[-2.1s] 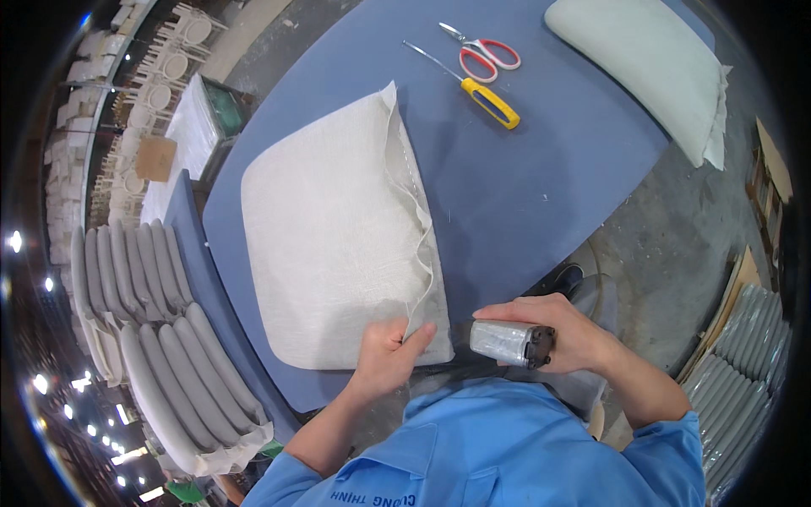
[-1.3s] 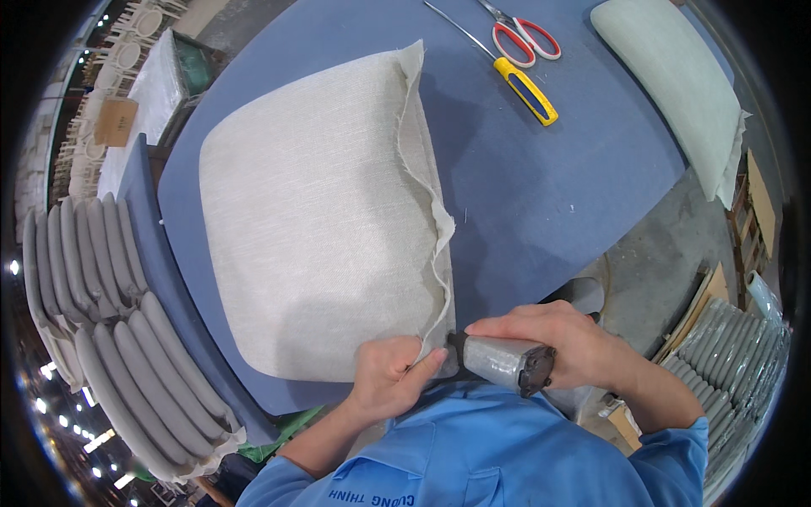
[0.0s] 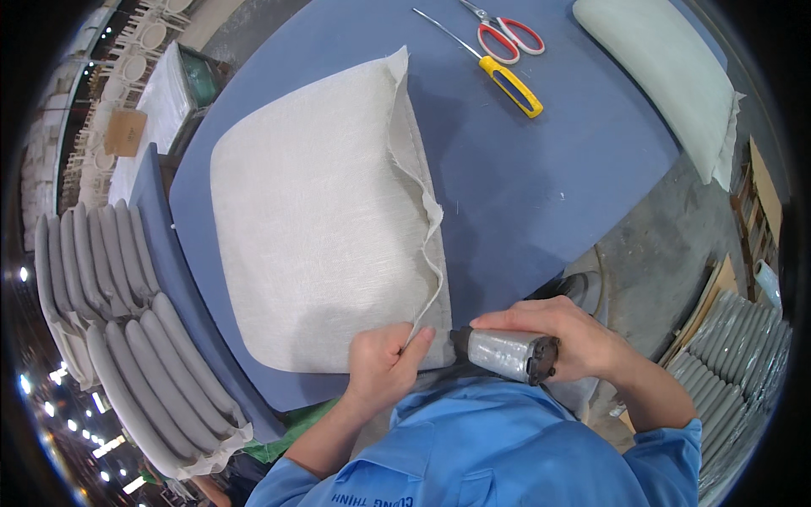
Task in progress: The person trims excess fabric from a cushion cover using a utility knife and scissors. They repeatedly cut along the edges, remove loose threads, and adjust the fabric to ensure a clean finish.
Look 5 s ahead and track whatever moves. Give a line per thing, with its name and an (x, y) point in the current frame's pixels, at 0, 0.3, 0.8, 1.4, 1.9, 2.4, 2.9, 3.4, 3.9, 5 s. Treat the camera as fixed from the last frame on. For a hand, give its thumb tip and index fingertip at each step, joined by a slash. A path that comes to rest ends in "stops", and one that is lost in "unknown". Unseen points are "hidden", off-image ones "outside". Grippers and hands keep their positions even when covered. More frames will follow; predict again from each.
light grey fabric-covered seat cushion: (327, 222) (324, 221) (318, 222) (326, 244) (326, 233) (324, 226) (319, 230) (338, 254) (324, 244) (130, 279)
silver pneumatic staple gun: (511, 355) (509, 358) (498, 355) (518, 350) (511, 356) (505, 359) (484, 360) (572, 346) (577, 360) (603, 115)
left hand: (428, 331)/(407, 358) (430, 334)/(404, 361) (437, 333)/(414, 358) (422, 326)/(408, 351) (428, 328)/(407, 351) (431, 336)/(407, 359) (443, 328)/(422, 352) (374, 349)/(372, 340) (428, 336)/(431, 292) (140, 367)/(126, 357)
right hand: (512, 368)/(479, 321) (507, 371)/(473, 322) (493, 367)/(465, 322) (516, 370)/(491, 322) (512, 371)/(484, 329) (506, 374)/(471, 330) (492, 372)/(461, 337) (556, 358)/(563, 313) (566, 367)/(578, 332) (601, 96)/(613, 96)

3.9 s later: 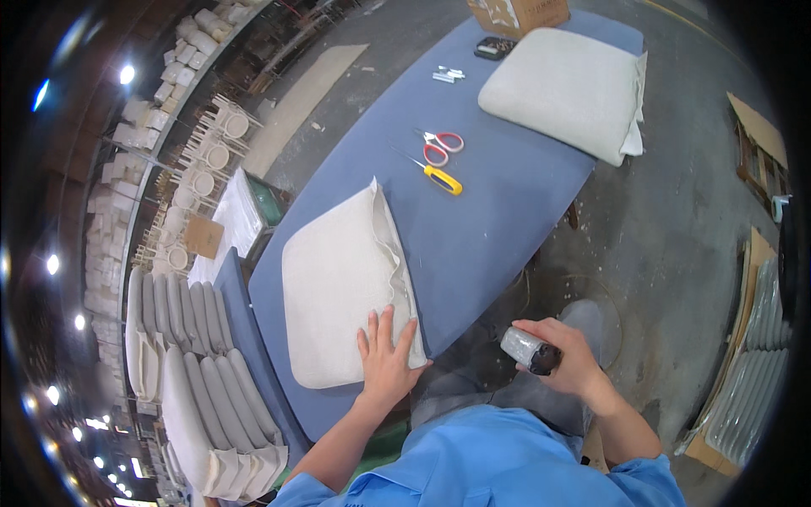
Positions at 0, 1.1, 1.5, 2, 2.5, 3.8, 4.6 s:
light grey fabric-covered seat cushion: (345, 292) (224, 304) (235, 307) (273, 296) (290, 282) (281, 298) (264, 319)
silver pneumatic staple gun: (530, 350) (527, 168) (518, 170) stops
yellow-handled screwdriver: (432, 172) (432, 172) (432, 172) (432, 172) (432, 172) hidden (434, 197)
left hand: (423, 362)/(414, 321) (215, 356)/(205, 353) (215, 369)/(208, 357) (193, 380)/(198, 368) (192, 363)/(204, 353) (237, 320)/(221, 294) (280, 273)/(255, 212)
right hand: (529, 364)/(519, 324) (526, 154)/(540, 149) (428, 150)/(435, 149) (319, 119)/(313, 152) (243, 309)/(214, 282) (356, 160)/(364, 160) (441, 208)/(451, 193)

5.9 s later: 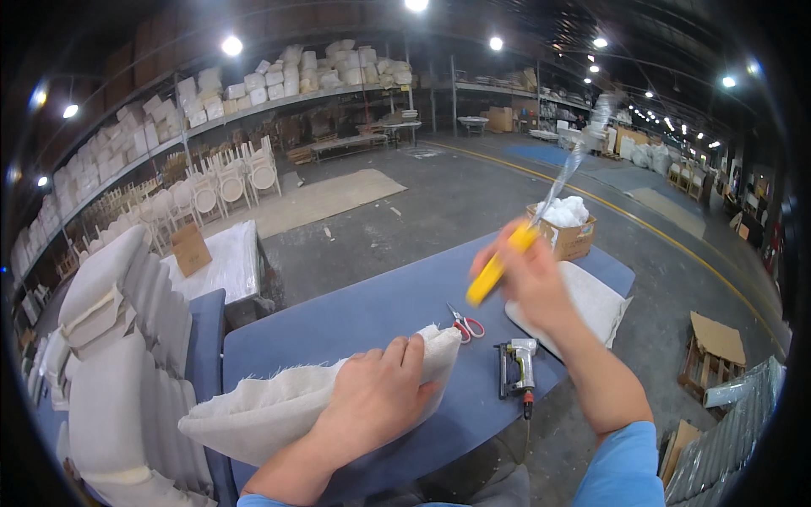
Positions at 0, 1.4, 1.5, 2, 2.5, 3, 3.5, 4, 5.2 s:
light grey fabric-covered seat cushion: (323, 408) (352, 399) (351, 401) (364, 390) (361, 392) (354, 402) stops
yellow-handled screwdriver: (522, 238) (462, 378) (446, 391) (452, 398) stops
red-and-white-handled scissors: (465, 326) (465, 326) (465, 326) (457, 323) (465, 328) (515, 346) (507, 342) (503, 337) (504, 353)
left hand: (430, 387)/(415, 343) (429, 353)/(432, 312) (428, 339)/(434, 307) (428, 325)/(438, 317) (436, 310)/(431, 307) (438, 316)/(434, 314) (437, 315)/(435, 313) (434, 316)/(434, 314) (443, 321)/(438, 319)
right hand: (499, 250)/(493, 251) (450, 385)/(463, 377) (438, 395)/(450, 388) (459, 336)/(464, 330) (465, 345)/(464, 327) (504, 367)/(507, 338) (507, 361)/(504, 335) (504, 358)/(499, 331) (490, 376)/(497, 345)

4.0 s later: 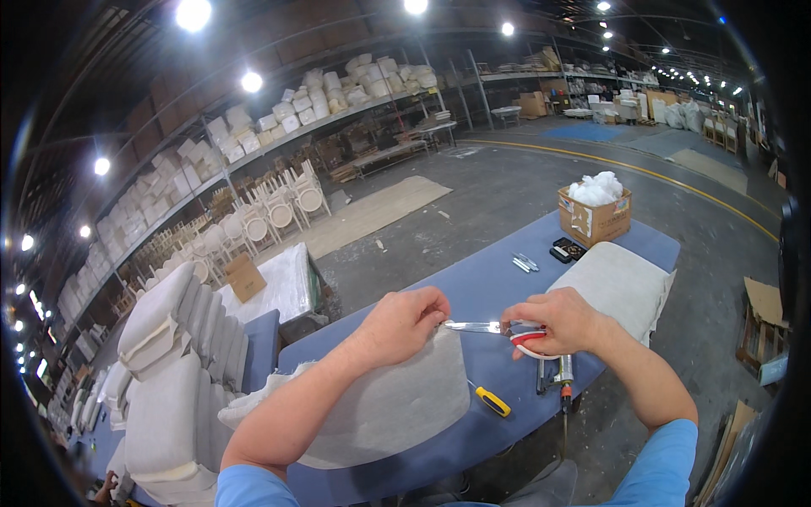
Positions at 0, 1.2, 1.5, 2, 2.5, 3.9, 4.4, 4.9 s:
light grey fabric-covered seat cushion: (362, 401) (366, 402) (368, 401) (367, 402) (367, 402) (359, 409) (367, 408) (354, 418)
yellow-handled screwdriver: (483, 393) (483, 393) (483, 393) (483, 393) (483, 393) (483, 393) (483, 393) (506, 364)
red-and-white-handled scissors: (509, 331) (520, 348) (523, 341) (517, 337) (516, 336) hidden (494, 363) (494, 363)
left hand: (439, 315)/(441, 314) (449, 320)/(447, 318) (449, 323)/(447, 320) (448, 318)/(443, 316) (448, 320)/(445, 318) (488, 326)/(473, 334) (477, 320)/(472, 312) (429, 387)/(434, 353)
right hand: (519, 352)/(510, 325) (509, 372)/(515, 340) (525, 364)/(520, 334) (530, 354)/(514, 331) (525, 354)/(511, 331) (491, 368)/(500, 356) (486, 387)/(492, 371) (498, 368)/(503, 359)

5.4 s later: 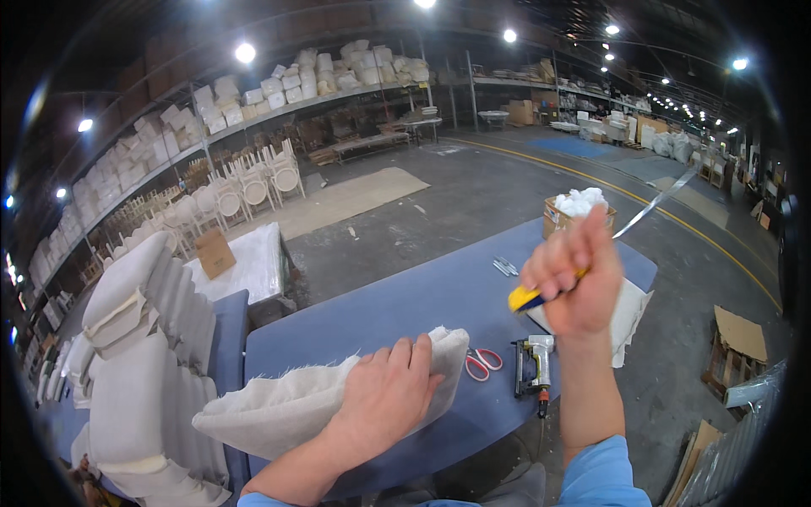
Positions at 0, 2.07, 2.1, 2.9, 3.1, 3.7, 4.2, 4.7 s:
yellow-handled screwdriver: (577, 270) (491, 272) (501, 266) (522, 292) (575, 282) (559, 303) (511, 250) (462, 257)
right hand: (593, 219)/(578, 261) (487, 241)/(493, 269) (505, 229)/(509, 258) (535, 251)/(540, 287) (550, 266)/(553, 297) (531, 288)/(529, 312) (495, 226)/(509, 257) (435, 253)/(460, 269)

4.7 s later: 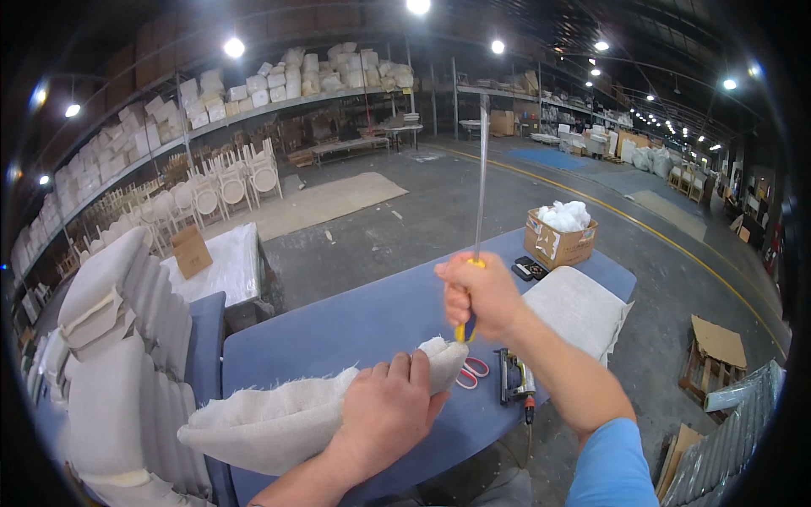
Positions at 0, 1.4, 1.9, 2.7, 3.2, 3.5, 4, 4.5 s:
light grey fabric-covered seat cushion: (326, 414) (345, 411) (376, 419) (342, 412) (339, 409) (331, 408) (329, 409) (336, 408)
yellow-handled screwdriver: (474, 269) (538, 317) (517, 347) (548, 354) (512, 331) (524, 337) (510, 325) (486, 302)
left hand: (439, 398)/(416, 363) (409, 377)/(391, 343) (436, 388)/(447, 336) (415, 367)/(427, 325) (415, 356)/(424, 318) (410, 354)/(421, 317) (408, 350)/(420, 315) (404, 348)/(413, 314)
right hand: (435, 263)/(460, 279) (530, 301)/(525, 312) (506, 333)/(493, 332) (510, 334)/(514, 327) (484, 324)/(490, 318) (490, 325)/(497, 318) (495, 315)/(491, 307) (477, 297)/(472, 294)

